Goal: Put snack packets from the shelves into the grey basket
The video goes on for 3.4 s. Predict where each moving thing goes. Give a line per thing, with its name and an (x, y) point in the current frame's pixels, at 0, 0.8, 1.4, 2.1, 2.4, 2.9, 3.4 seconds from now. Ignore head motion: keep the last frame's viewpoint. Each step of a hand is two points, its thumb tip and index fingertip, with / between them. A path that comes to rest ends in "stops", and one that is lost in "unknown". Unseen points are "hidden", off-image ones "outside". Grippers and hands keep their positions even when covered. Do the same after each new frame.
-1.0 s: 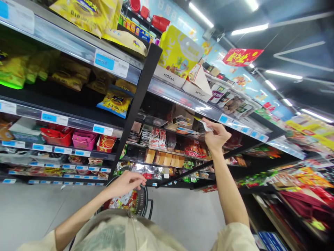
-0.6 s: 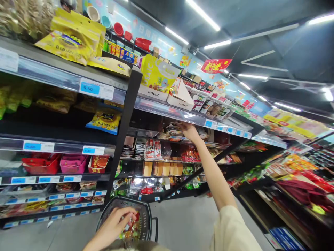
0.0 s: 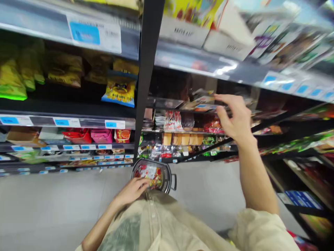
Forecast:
left hand: (149, 183)/(153, 182) (142, 185)/(143, 185) (153, 180)/(153, 181) (151, 169)/(152, 166) (149, 169)/(151, 167) (147, 167)/(148, 168) (137, 179)/(138, 182)
right hand: (218, 107)/(214, 99) (173, 200)/(169, 202) (158, 206)/(163, 207) (164, 210)/(170, 213) (164, 208)/(170, 213) (163, 207)/(169, 211) (162, 205)/(169, 210)

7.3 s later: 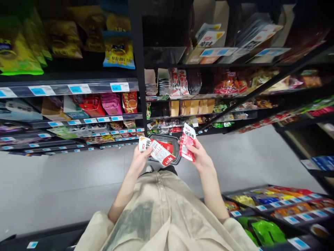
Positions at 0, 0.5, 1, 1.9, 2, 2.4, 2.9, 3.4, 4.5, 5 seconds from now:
red and white konjac snack packet: (187, 143) (180, 141) (164, 172) (173, 164) (179, 165) (168, 163) (164, 162) (165, 157) (159, 151) (156, 160)
white snack packet with red top: (162, 154) (156, 164) (157, 180) (150, 181) (144, 171) (155, 164) (151, 161) (149, 169) (149, 182) (141, 186)
red and white konjac snack packet: (154, 146) (154, 155) (160, 169) (171, 166) (178, 167) (167, 164) (161, 157) (163, 154) (162, 150) (159, 157)
left hand: (153, 147)/(149, 143) (152, 153)/(151, 150) (157, 168)/(159, 163) (147, 180)/(149, 174) (142, 174)/(143, 173) (154, 178)/(161, 175) (149, 172)/(158, 167) (150, 160)/(150, 154) (154, 162)/(151, 149) (148, 165)/(149, 153)
right hand: (186, 144)/(186, 135) (176, 147)/(180, 143) (164, 169)/(167, 167) (175, 164)/(176, 162) (179, 163)/(179, 161) (167, 156)/(165, 156) (162, 157)/(162, 155) (167, 152)/(166, 150) (159, 153)/(161, 145) (162, 150)/(164, 146)

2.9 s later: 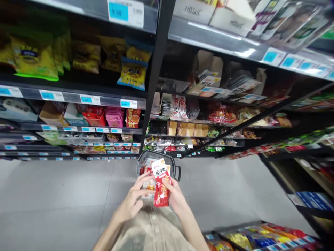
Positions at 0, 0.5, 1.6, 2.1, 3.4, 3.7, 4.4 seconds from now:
red and white konjac snack packet: (162, 185) (163, 179) (158, 172) (155, 182) (177, 125) (165, 102) hidden
white snack packet with red top: (149, 183) (144, 192) (144, 209) (135, 213) (128, 220) (128, 220) (114, 199)
red and white konjac snack packet: (160, 178) (161, 175) (161, 171) (158, 178) (177, 123) (165, 101) hidden
left hand: (146, 195)/(157, 190) (147, 181)/(147, 174) (152, 184)/(149, 168) (146, 187)/(147, 173) (136, 201)/(138, 196) (130, 216)/(132, 198) (110, 194)/(104, 186)
right hand: (162, 179)/(161, 176) (166, 173)/(164, 171) (159, 174)/(161, 166) (162, 172)/(164, 167) (182, 132)/(181, 127) (168, 102)/(163, 99) (158, 123)/(155, 120)

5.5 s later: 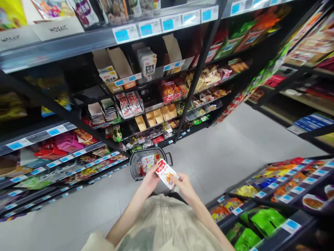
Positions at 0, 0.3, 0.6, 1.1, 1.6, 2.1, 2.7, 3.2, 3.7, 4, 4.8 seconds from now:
white snack packet with red top: (166, 174) (185, 178) (188, 179) (172, 149) (180, 163) (173, 174) (175, 169) (178, 132) (177, 110) (178, 113) hidden
left hand: (160, 163)/(161, 164) (177, 167)/(176, 169) (182, 168)/(179, 168) (168, 147)/(166, 145) (179, 159)/(176, 159) (171, 171)/(168, 174) (174, 164)/(170, 168) (176, 129)/(174, 130) (176, 110)/(174, 109) (178, 112)/(176, 111) (161, 189)/(161, 187)
right hand: (169, 175)/(169, 181) (187, 177)/(184, 181) (190, 177)/(185, 181) (187, 161)/(184, 167) (186, 167)/(183, 172) (177, 173)/(175, 179) (178, 169)/(177, 174) (179, 180)/(176, 184) (177, 183)/(175, 186) (176, 183)/(174, 185) (178, 192)/(178, 196)

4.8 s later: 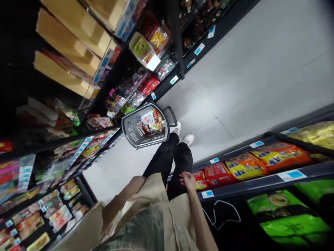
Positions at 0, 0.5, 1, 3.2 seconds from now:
left hand: (147, 188)/(146, 187) (147, 151)/(150, 151) (148, 127)/(149, 125) unknown
right hand: (181, 171)/(183, 173) (178, 170)/(180, 172) (179, 161)/(185, 160) outside/(16, 208)

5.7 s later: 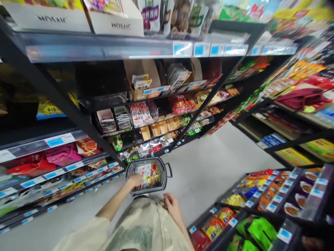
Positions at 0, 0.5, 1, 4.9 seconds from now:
right hand: (164, 196)/(162, 198) (168, 210)/(166, 208) (159, 211)/(164, 206) (173, 170)/(172, 168)

